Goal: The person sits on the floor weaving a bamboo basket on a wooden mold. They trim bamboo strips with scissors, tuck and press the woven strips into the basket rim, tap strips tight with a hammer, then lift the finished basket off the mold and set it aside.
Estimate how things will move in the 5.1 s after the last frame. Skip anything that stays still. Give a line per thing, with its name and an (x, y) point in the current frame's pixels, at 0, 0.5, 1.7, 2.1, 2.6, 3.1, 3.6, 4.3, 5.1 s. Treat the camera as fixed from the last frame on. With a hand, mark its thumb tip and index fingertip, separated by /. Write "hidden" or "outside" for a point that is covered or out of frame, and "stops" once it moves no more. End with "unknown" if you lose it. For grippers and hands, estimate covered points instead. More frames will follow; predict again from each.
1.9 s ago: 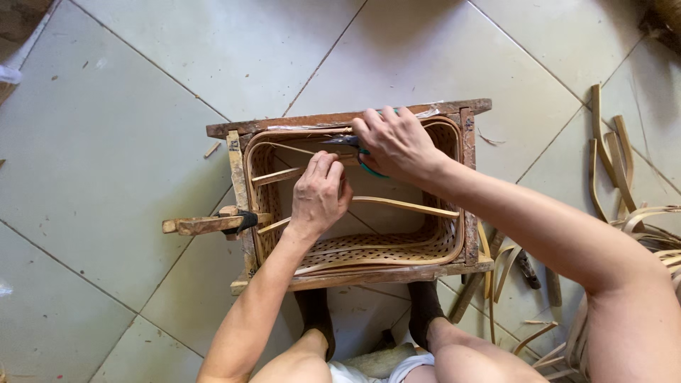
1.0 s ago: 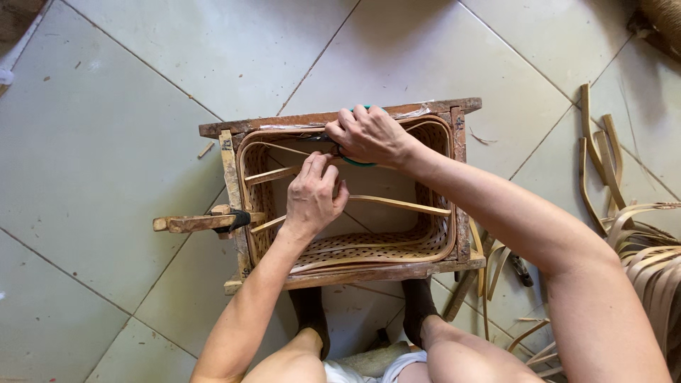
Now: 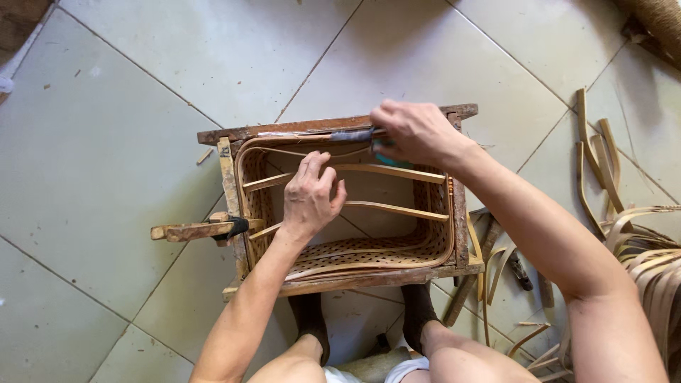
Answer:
green-handled scissors: (375, 143) (373, 148) (477, 148) stops
short bamboo strip: (581, 191) (581, 191) (577, 190) (488, 209) (423, 209) (423, 204) (415, 207) (415, 201) (415, 201)
short bamboo strip: (586, 144) (586, 144) (586, 144) (586, 144) (586, 144) (586, 144) (586, 144) (586, 144) (509, 122)
left hand: (339, 181)/(329, 178) (339, 179)/(330, 173) (372, 294)/(376, 266) (374, 289)/(382, 264) (377, 291)/(382, 267) (379, 140)/(377, 130) (374, 136)/(368, 132) (343, 262)/(348, 246) (355, 292)/(357, 262)
right hand: (378, 143)/(385, 117) (364, 146)/(372, 120) (561, 146)/(564, 141) (506, 118)/(485, 115) (420, 134)/(413, 144) (398, 142)/(406, 143) (392, 147)/(396, 147) (602, 164)/(634, 140) (523, 95)/(510, 91)

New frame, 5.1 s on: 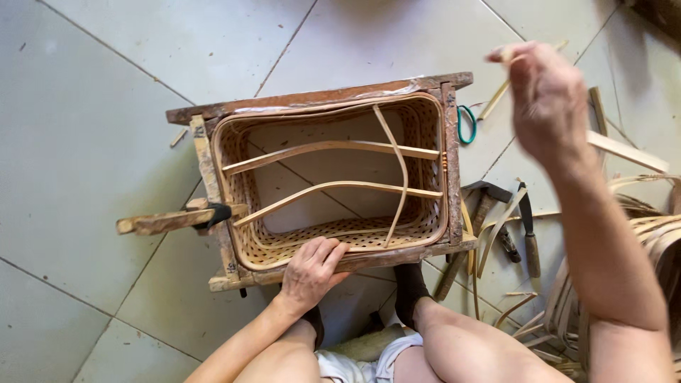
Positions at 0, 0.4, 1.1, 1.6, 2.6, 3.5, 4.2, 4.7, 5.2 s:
woven bamboo basket in wooden mold: (330, 181) (333, 181) (329, 181) (327, 180) (334, 179) (342, 174) (332, 178) (333, 178) (327, 179)
short bamboo strip: (606, 145) (377, 177) (377, 180) (372, 184) (358, 186) stops
short bamboo strip: (500, 94) (514, 74) (514, 74) (514, 74) (445, 158) (345, 187) (347, 183) (349, 186) (343, 198)
left hand: (343, 275)/(344, 245) (344, 274)/(347, 247) (337, 124)/(329, 103) (327, 107)/(324, 103) (304, 114)/(297, 108) (322, 276)/(319, 249) (311, 107)/(311, 100) (311, 107)/(310, 99) (302, 111)/(309, 103)
right hand: (517, 63)/(502, 59) (378, 101)/(366, 105) (362, 126)/(364, 129) (346, 136)/(352, 124) (460, 62)/(449, 42) (345, 111)/(338, 116) (328, 128)/(338, 116) (322, 135)/(332, 121) (320, 143)/(321, 119)

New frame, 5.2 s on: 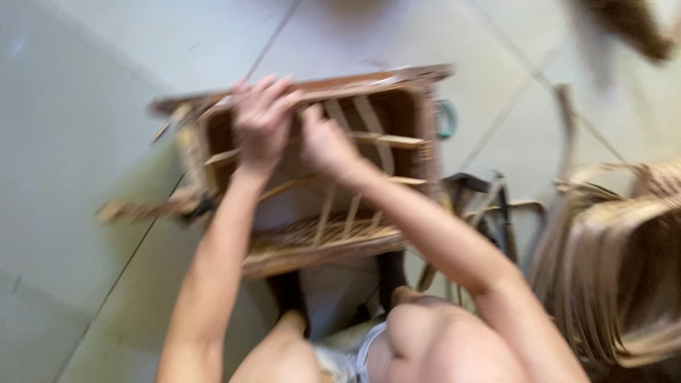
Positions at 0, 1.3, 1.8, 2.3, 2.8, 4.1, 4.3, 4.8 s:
woven bamboo basket in wooden mold: (314, 170) (327, 162) (325, 160) (322, 159) (323, 161) (301, 178) (293, 177) (298, 173)
wooden clamp with black band: (160, 207) (160, 207) (160, 207) (160, 207) (160, 207) (527, 153) (525, 173) (514, 160)
short bamboo strip: (330, 186) (327, 168) stops
short bamboo strip: (568, 130) (543, 115) (301, 168) (310, 168) (311, 170) (299, 169) stops
curved pale bamboo offcut: (482, 204) (482, 204) (482, 204) (482, 204) (482, 204) (482, 204) (482, 204) (493, 216)
left hand: (289, 103)/(295, 95) (186, 96)/(179, 71) (233, 105)/(232, 93) (235, 102)/(232, 91) (233, 103)/(231, 93) (218, 247)/(203, 221) (210, 248)/(196, 222) (213, 244)/(201, 223)
right hand: (306, 135)/(307, 111) (572, 35)/(556, 31) (288, 96)/(281, 106) (279, 106)/(284, 116) (282, 121)/(290, 117) (484, 100)/(469, 114) (480, 153)/(487, 144) (471, 202)/(479, 197)

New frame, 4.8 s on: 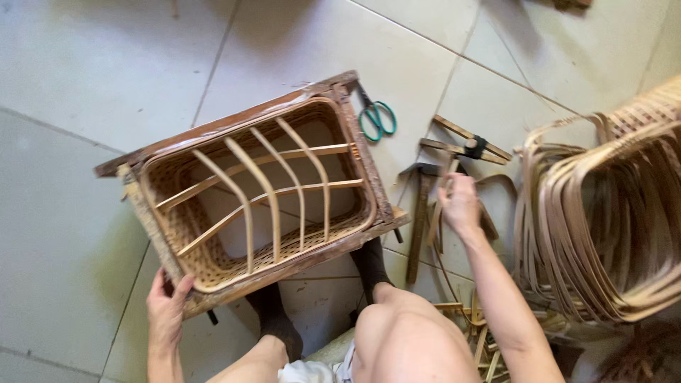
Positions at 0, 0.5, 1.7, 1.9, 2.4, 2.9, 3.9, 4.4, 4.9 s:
woven bamboo basket in wooden mold: (259, 194) (276, 180) (271, 164) (272, 165) (278, 166) (266, 170) (270, 174) (272, 182) (268, 187)
hammer with wooden handle: (419, 213) (419, 213) (186, 201) (179, 209) (240, 272) (250, 249) (154, 140) (232, 109) (334, 144)
curved pale bamboo offcut: (445, 191) (438, 172) (384, 188) stops
left hand: (190, 278)/(179, 261) (210, 265)/(186, 241) (209, 256)/(183, 225) (201, 248)/(184, 223) (197, 246)/(188, 225) (189, 227)/(171, 211) (181, 214)/(170, 201) (182, 221)/(173, 208) (177, 227)/(169, 213)
right hand: (431, 184)/(438, 178) (417, 193)/(433, 184) (240, 203)/(208, 178) (249, 216)/(214, 197) (299, 261)/(261, 246) (322, 228)/(284, 212) (277, 142)/(248, 111) (349, 120)/(337, 85) (403, 157)/(400, 125)

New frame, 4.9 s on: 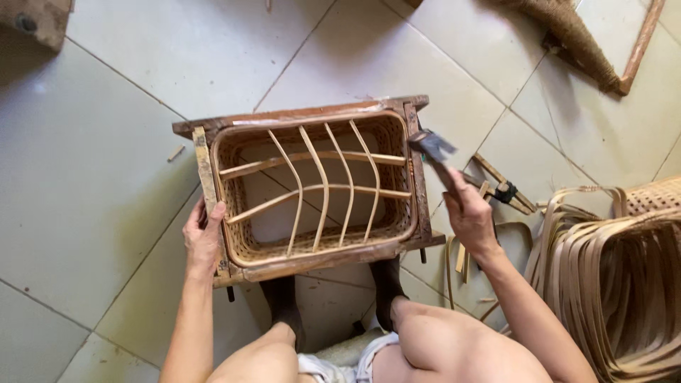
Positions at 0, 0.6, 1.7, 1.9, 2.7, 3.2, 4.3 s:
woven bamboo basket in wooden mold: (314, 189) (311, 189) (326, 176) (327, 176) (327, 181) (333, 198) (301, 168)
hammer with wooden handle: (443, 168) (444, 265) (439, 197) (426, 207) (410, 229) stops
left hand: (220, 206)/(211, 191) (233, 255)/(217, 229) (239, 239)/(219, 215) (230, 232)/(218, 215) (210, 183)/(213, 170) (215, 189)/(208, 169) (153, 213)/(152, 200)
right hand: (449, 192)/(456, 163) (450, 286)/(451, 268) (454, 220)/(472, 206) (441, 222)/(459, 209) (440, 186)/(440, 177) (419, 170)/(418, 171) (441, 155)/(440, 133)

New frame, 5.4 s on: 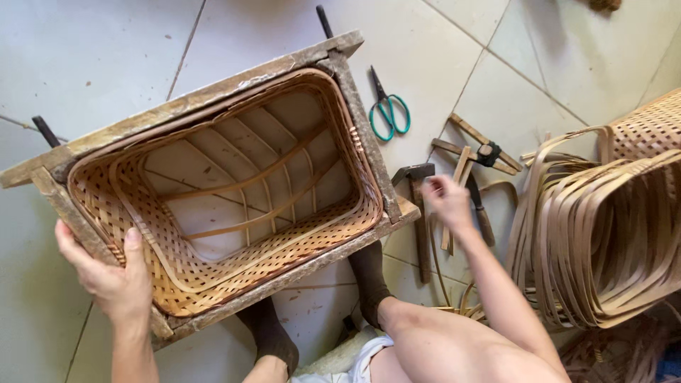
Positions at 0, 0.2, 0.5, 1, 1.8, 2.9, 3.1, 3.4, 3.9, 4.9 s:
woven bamboo basket in wooden mold: (229, 191) (233, 184) (240, 184) (245, 182) (245, 180) (245, 179) (245, 178) (244, 177) (249, 171) (245, 168)
hammer with wooden handle: (419, 213) (424, 187) (527, 203) (370, 200) (351, 233) (317, 220) (319, 228) (303, 237) (250, 248) (181, 197)
left hand: (129, 232)/(65, 223) (138, 226)/(60, 219) (140, 220)/(59, 209) (138, 220)/(59, 208) (137, 219)/(59, 207) (138, 220)/(59, 210) (136, 218)/(57, 208) (116, 216)/(57, 206) (111, 216)/(65, 202) (114, 208)/(67, 194)
right hand: (424, 181)/(433, 173) (411, 180)/(423, 167) (547, 158)/(540, 159) (347, 196)/(356, 198) (316, 235)/(338, 237) (296, 249)/(310, 230) (271, 243)/(288, 230) (269, 254)/(284, 244) (218, 270)/(219, 262) (157, 188)/(183, 206)

